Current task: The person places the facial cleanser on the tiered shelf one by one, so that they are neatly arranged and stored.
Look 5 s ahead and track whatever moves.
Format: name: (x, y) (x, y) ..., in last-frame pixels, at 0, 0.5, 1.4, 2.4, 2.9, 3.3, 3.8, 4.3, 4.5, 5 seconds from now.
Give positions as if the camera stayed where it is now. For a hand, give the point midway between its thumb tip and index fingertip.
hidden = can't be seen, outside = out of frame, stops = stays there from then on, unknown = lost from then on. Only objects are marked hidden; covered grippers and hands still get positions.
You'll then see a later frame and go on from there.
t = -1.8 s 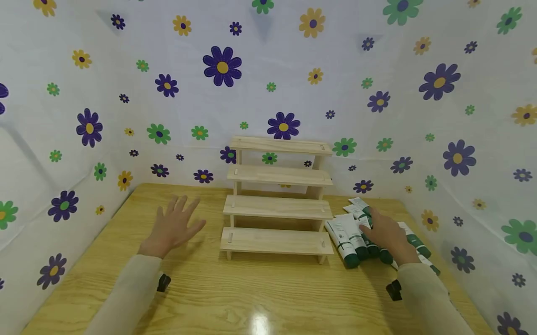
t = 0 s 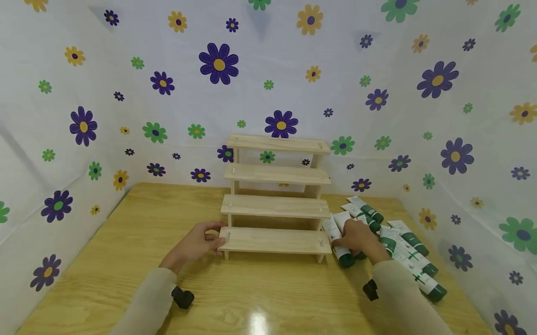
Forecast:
tall white cleanser tube with green cap: (337, 242) (343, 221) (335, 157) (287, 120) (267, 117) (257, 117) stops
right hand: (338, 242) (346, 223) (339, 162) (290, 127) (271, 123) (260, 123) (258, 122) (262, 123) (265, 129) (291, 145)

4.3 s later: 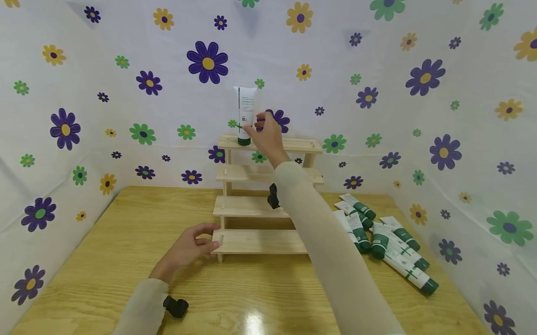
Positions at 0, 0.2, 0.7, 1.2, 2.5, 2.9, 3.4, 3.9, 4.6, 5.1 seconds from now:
tall white cleanser tube with green cap: (345, 227) (345, 227) (345, 227) (345, 227) (345, 227) (345, 227) (343, 232) (339, 231) (337, 237) (340, 236)
right hand: (253, 123) (256, 129) (283, 145) (310, 158) (343, 219) (347, 225) (344, 230) (337, 231) (332, 232) (336, 235)

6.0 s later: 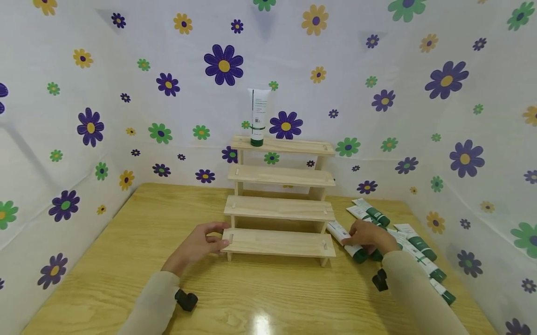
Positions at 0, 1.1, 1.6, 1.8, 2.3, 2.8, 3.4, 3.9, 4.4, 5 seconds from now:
tall white cleanser tube with green cap: (346, 240) (344, 240) (351, 213) (353, 200) (353, 169) (338, 142) (320, 128) (310, 119) (302, 120) (299, 120)
right hand: (346, 237) (346, 241) (353, 219) (356, 207) (354, 177) (338, 151) (319, 136) (308, 129) (302, 128) (298, 128)

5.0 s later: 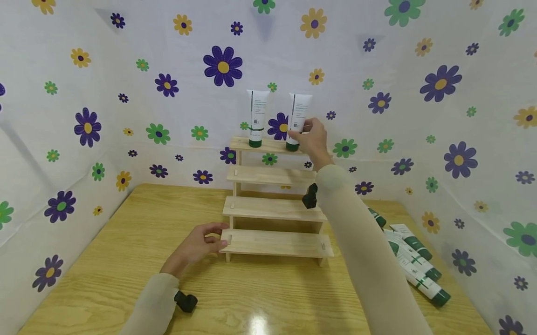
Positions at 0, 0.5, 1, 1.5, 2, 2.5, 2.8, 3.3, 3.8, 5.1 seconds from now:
right hand: (297, 129) (294, 129) (291, 130) (289, 130) (289, 130) (289, 130) (288, 129) (289, 129) (289, 129) (337, 152)

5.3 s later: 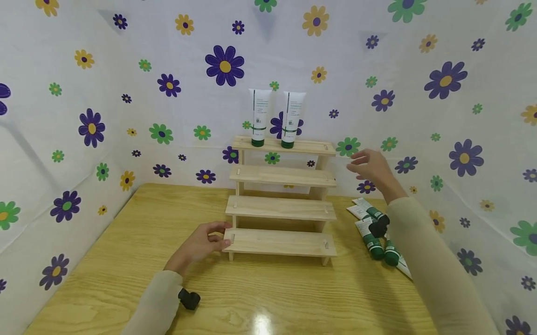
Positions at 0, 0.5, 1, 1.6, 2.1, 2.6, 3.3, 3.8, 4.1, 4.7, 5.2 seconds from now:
short green and white cleanser tube: (361, 214) (361, 214) (361, 214) (365, 218) (362, 214) (366, 194) (365, 177) (363, 169) (361, 162) (358, 156) (351, 148)
right hand: (348, 162) (362, 191) (372, 210) (371, 219) (368, 217) (369, 201) (367, 183) (364, 174) (363, 169) (359, 161) (351, 154)

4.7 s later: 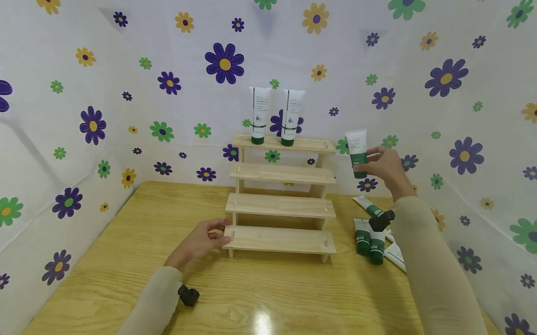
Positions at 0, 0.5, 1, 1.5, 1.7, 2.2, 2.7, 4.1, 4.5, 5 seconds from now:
short green and white cleanser tube: (357, 154) (350, 145) (346, 142) (338, 138) (335, 136) (331, 132) (326, 129) (322, 126) stops
right hand: (359, 159) (351, 152) (347, 150) (339, 146) (336, 144) (331, 140) (327, 136) (321, 134) stops

